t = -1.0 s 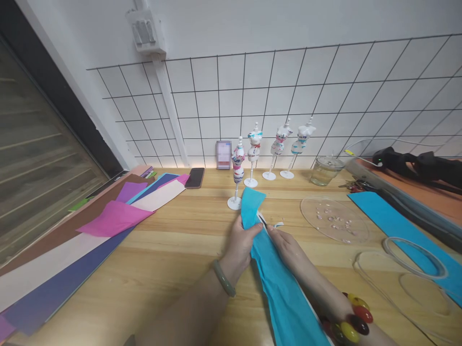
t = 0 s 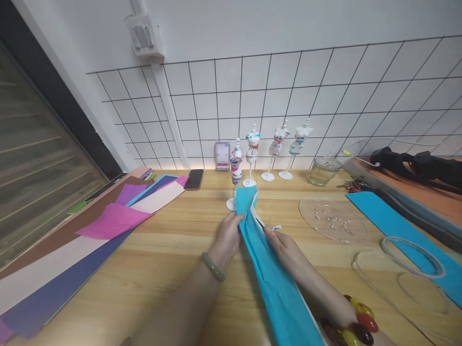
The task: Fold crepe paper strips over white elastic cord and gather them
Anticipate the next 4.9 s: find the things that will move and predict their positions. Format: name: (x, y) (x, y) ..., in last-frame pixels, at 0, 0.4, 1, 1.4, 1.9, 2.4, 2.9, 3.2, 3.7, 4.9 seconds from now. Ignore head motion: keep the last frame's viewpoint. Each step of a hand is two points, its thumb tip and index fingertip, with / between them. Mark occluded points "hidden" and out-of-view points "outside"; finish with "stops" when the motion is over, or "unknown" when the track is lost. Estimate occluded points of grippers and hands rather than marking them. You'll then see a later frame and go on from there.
turquoise crepe paper strip with white edge: (272, 271) (273, 272) (272, 274) (270, 275) (271, 274) (272, 275) (272, 274) (272, 274) (271, 274) (259, 270)
left hand: (248, 214)/(250, 213) (237, 207)/(246, 202) (255, 217)/(253, 208) (260, 219)/(257, 211) (261, 221)/(258, 213) (261, 220)/(258, 214) (260, 220)/(258, 214) (258, 219)/(256, 212) (254, 214)/(257, 211) (249, 209)/(250, 205)
right hand: (265, 228)/(265, 246) (270, 225)/(263, 239) (265, 228)/(259, 241) (267, 227)/(255, 237) (268, 228)/(257, 235) (267, 228)/(259, 239) (268, 227)/(262, 241) (267, 227)/(262, 240) (269, 226)/(264, 241) (266, 230)/(266, 247)

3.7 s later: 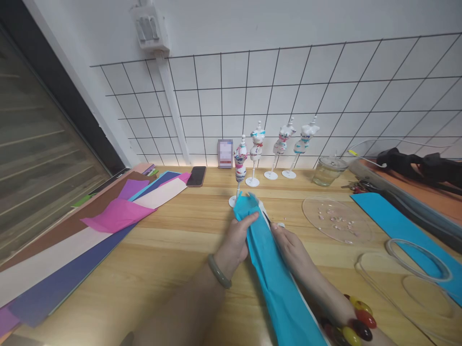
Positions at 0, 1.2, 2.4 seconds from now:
turquoise crepe paper strip with white edge: (274, 272) (262, 268) (270, 272)
left hand: (258, 212)/(261, 210) (253, 207)/(254, 203) (265, 217)/(259, 211)
right hand: (272, 224)/(267, 240) (270, 228)/(269, 245) (274, 225)/(258, 235)

